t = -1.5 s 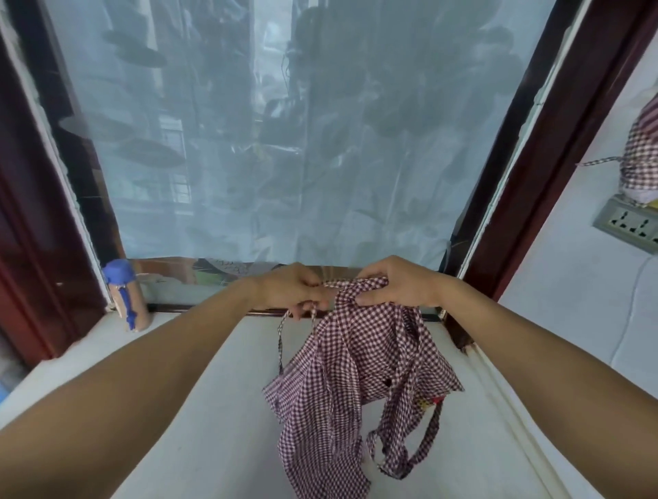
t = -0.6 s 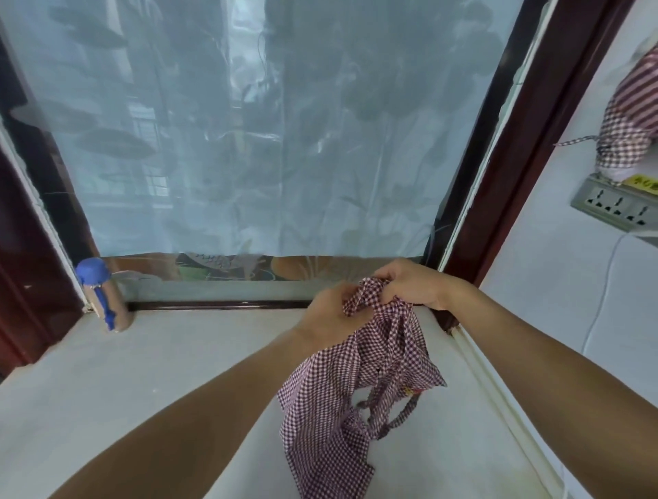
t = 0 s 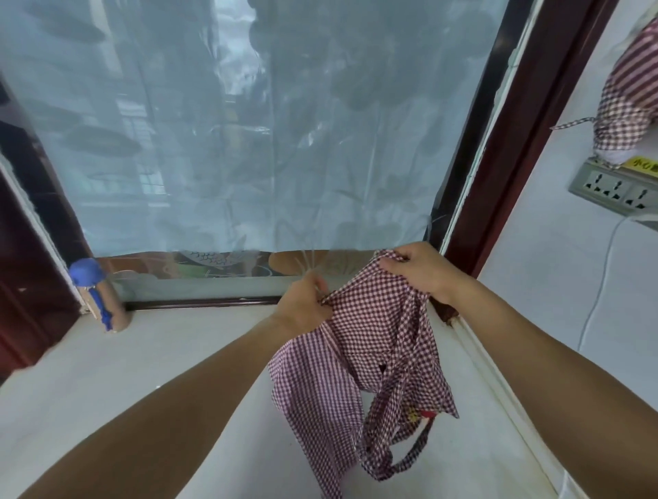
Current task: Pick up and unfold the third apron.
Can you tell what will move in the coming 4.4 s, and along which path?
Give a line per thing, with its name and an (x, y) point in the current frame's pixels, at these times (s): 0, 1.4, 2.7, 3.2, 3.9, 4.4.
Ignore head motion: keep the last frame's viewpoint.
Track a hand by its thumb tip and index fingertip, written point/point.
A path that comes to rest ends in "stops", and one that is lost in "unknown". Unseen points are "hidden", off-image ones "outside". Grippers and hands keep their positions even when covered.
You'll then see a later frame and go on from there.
red and white checkered apron: (362, 352) (356, 327) (342, 338) (337, 369) (294, 357) (286, 369)
left hand: (330, 309)/(327, 293) (330, 360)/(322, 350) (253, 327)/(240, 337) (225, 379)/(223, 371) (183, 321)/(163, 337) (167, 333)/(158, 336)
right hand: (377, 262)/(375, 267) (407, 235)/(404, 238) (454, 276)/(443, 277) (441, 294)/(432, 297) (411, 318)/(416, 318) (417, 315)/(423, 336)

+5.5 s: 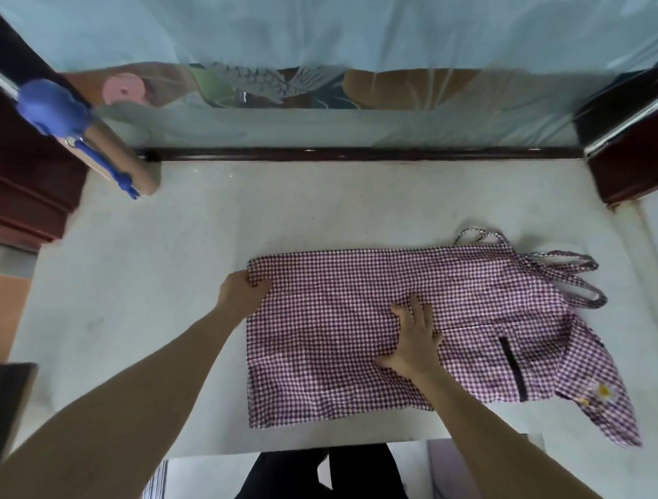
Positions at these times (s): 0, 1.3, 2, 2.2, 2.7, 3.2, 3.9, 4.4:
red and white checkered apron: (427, 324) (396, 325) (281, 323) (279, 325) (298, 329) (296, 325) (310, 329) (323, 323)
left hand: (270, 277)/(262, 286) (272, 378)/(243, 310) (324, 358)/(305, 319) (334, 356)/(321, 312) (381, 392)/(348, 315) (382, 394)/(351, 314) (383, 388)/(355, 313) (410, 382)/(381, 316)
right hand: (372, 357)/(394, 306) (386, 378)/(419, 344) (403, 383)/(420, 350) (450, 385)/(492, 356) (499, 402)/(488, 375) (509, 346)/(495, 376) (519, 374)/(518, 369) (527, 346)/(499, 329)

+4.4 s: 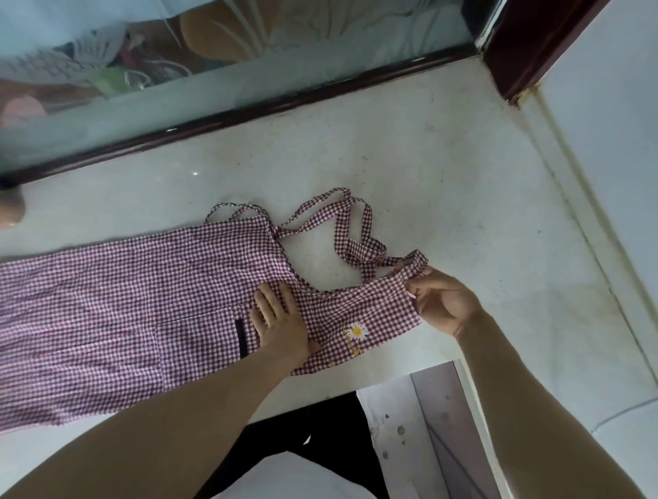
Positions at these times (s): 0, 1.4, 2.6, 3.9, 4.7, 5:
red and white checkered apron: (190, 311) (193, 294) (192, 295) (219, 281) stops
left hand: (321, 342)/(276, 285) (282, 256)/(254, 215) (279, 256)/(252, 213) (350, 230)/(344, 193) stops
right hand: (404, 280)/(389, 268) (324, 215)/(324, 212) (415, 195)/(446, 186) (429, 196)/(443, 184) (436, 177)/(436, 173) (440, 166)/(433, 168)

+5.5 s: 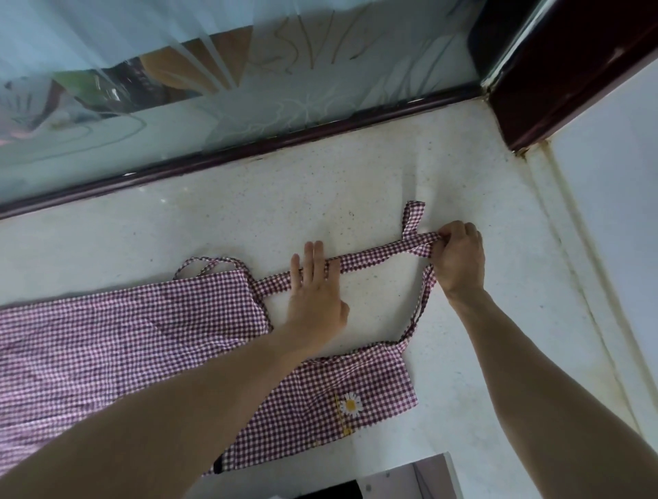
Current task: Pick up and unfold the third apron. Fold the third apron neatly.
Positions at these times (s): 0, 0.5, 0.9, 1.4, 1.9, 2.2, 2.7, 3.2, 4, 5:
red and white checkered apron: (180, 365) (190, 355) (187, 347) (190, 353) (178, 367) (171, 374) (165, 368) (164, 371) (183, 371) (174, 392)
left hand: (341, 296)/(335, 253) (385, 294)/(378, 248) (386, 293)/(377, 245) (387, 304)/(391, 266) (375, 368)/(375, 324) (314, 350)/(297, 317) (303, 344)/(249, 289) (233, 376)/(217, 337) (177, 467)/(157, 408) (103, 457)/(112, 441)
right hand: (447, 236)/(445, 235) (437, 258)/(441, 256) (457, 264)/(449, 259) (479, 259)/(455, 269) (468, 268)/(500, 257) (340, 343)/(342, 336) (345, 376)/(356, 334) (267, 417)/(269, 353) (288, 432)/(255, 388) (247, 447)/(245, 433)

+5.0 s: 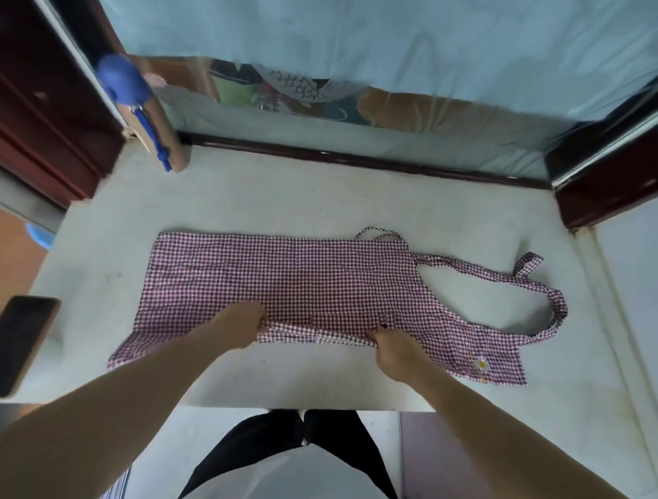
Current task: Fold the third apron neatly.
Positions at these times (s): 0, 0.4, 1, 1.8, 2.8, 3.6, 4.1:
red and white checkered apron: (329, 293) (329, 296) (320, 289) (317, 279) (314, 281) (282, 282) (307, 279)
right hand: (378, 345)/(370, 340) (379, 312)/(392, 310) (354, 252)/(373, 262) (333, 264)/(336, 245) (303, 285)/(311, 258) (440, 305)/(449, 288) (467, 279)/(459, 271)

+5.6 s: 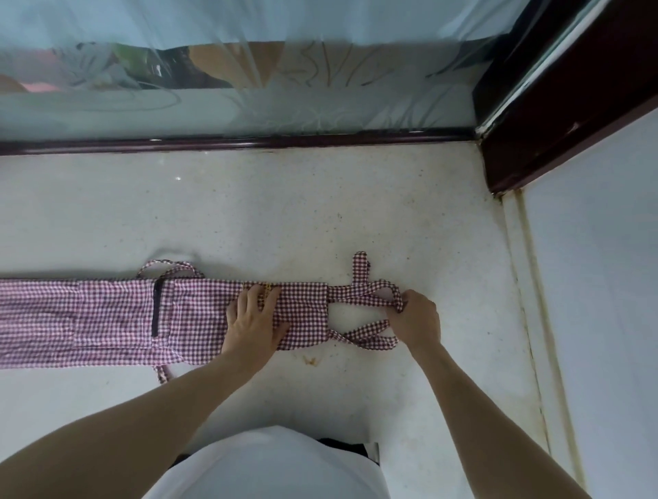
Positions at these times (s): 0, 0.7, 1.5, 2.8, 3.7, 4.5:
red and white checkered apron: (139, 321) (134, 333) (143, 327) (153, 314) (180, 315) (155, 447)
left hand: (287, 320)/(274, 291) (288, 321)/(273, 281) (277, 322)/(271, 292) (149, 347)/(150, 321) (76, 343)/(90, 336) (25, 470)/(57, 449)
right hand: (387, 304)/(396, 305) (374, 314)/(361, 295) (415, 290)/(415, 279) (203, 360)/(218, 323) (279, 361)/(275, 325) (284, 485)/(273, 446)

